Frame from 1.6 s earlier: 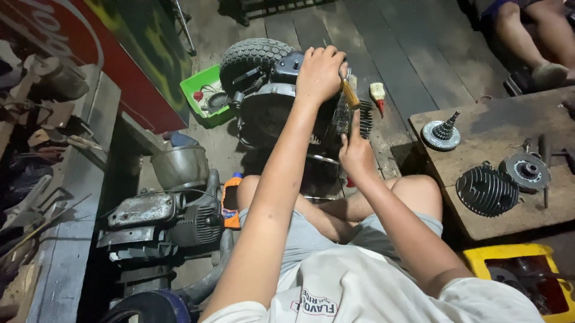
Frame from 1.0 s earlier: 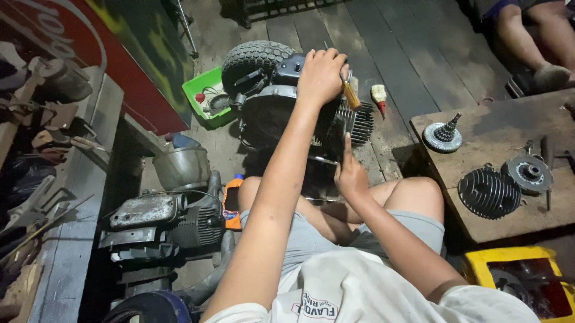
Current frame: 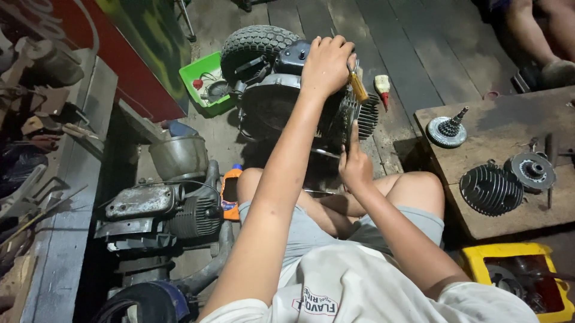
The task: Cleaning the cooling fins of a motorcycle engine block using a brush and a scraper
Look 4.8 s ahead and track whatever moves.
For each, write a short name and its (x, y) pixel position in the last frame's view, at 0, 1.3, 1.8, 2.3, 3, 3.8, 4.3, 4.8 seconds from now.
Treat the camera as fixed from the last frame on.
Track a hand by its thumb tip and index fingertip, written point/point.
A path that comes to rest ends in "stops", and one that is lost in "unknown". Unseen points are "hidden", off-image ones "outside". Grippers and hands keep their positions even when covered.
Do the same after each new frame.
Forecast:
wire brush with red handle: (349, 131) (350, 129) (355, 116) (349, 128) (348, 133) (348, 133) (350, 130) (352, 124)
right hand: (347, 149)/(359, 123) (348, 145)/(361, 119) (354, 125)/(367, 95) (348, 151)/(361, 117) (346, 154)/(359, 124) (345, 153)/(359, 125) (347, 153)/(359, 122) (350, 141)/(364, 111)

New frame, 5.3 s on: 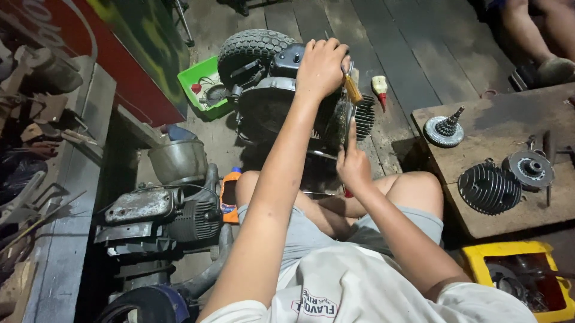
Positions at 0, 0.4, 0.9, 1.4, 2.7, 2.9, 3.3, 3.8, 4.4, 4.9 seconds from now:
right hand: (344, 150)/(357, 121) (346, 145)/(360, 114) (346, 146)/(357, 115) (346, 140)/(359, 111) stops

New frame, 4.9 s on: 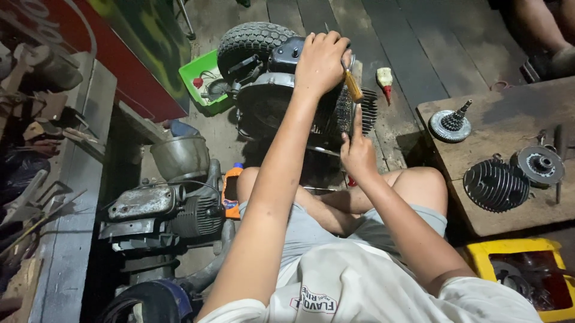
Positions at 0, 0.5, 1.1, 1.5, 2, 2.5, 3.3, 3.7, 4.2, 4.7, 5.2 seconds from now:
right hand: (348, 136)/(362, 107) (349, 137)/(364, 107) (349, 136)/(364, 108) (349, 137)/(363, 108) (348, 133)/(363, 104) (351, 141)/(361, 104) (346, 148)/(358, 115) (348, 147)/(360, 113) (348, 143)/(362, 111) (349, 136)/(364, 107) (349, 136)/(364, 108)

